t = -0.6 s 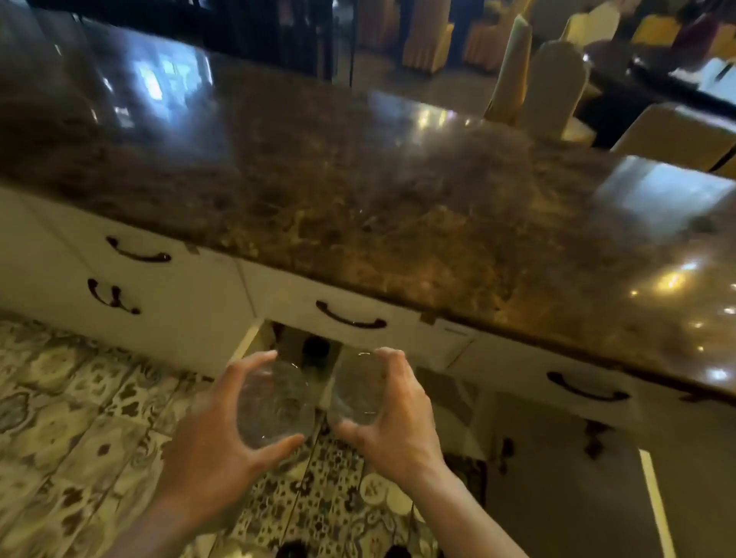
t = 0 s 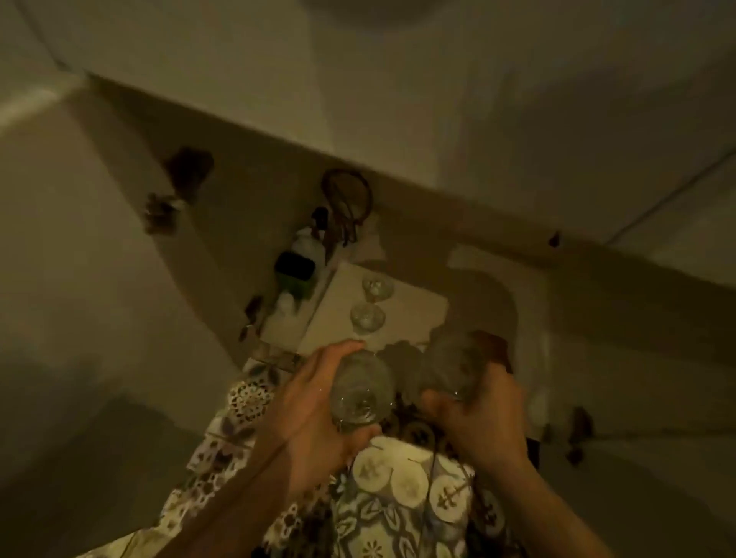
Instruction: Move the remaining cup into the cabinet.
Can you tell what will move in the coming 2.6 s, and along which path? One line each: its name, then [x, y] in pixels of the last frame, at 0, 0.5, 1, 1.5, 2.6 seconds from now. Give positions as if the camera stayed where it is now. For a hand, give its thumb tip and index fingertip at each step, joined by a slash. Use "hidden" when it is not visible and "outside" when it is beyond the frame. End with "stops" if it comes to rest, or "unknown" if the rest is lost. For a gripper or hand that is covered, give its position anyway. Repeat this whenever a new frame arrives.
clear drinking glass: [362, 390] [400, 351] [407, 329] [409, 326] [401, 332]
clear drinking glass: [452, 366] [440, 319] [440, 302] [435, 290] [407, 286]
left hand: [383, 437]/[368, 345] [406, 374]/[405, 330] [412, 349]/[408, 307] [414, 345]/[410, 305] [382, 310]/[380, 291]
right hand: [427, 398]/[445, 380] [422, 332]/[452, 308] [423, 309]/[452, 289] [417, 298]/[444, 280] [396, 300]/[414, 271]

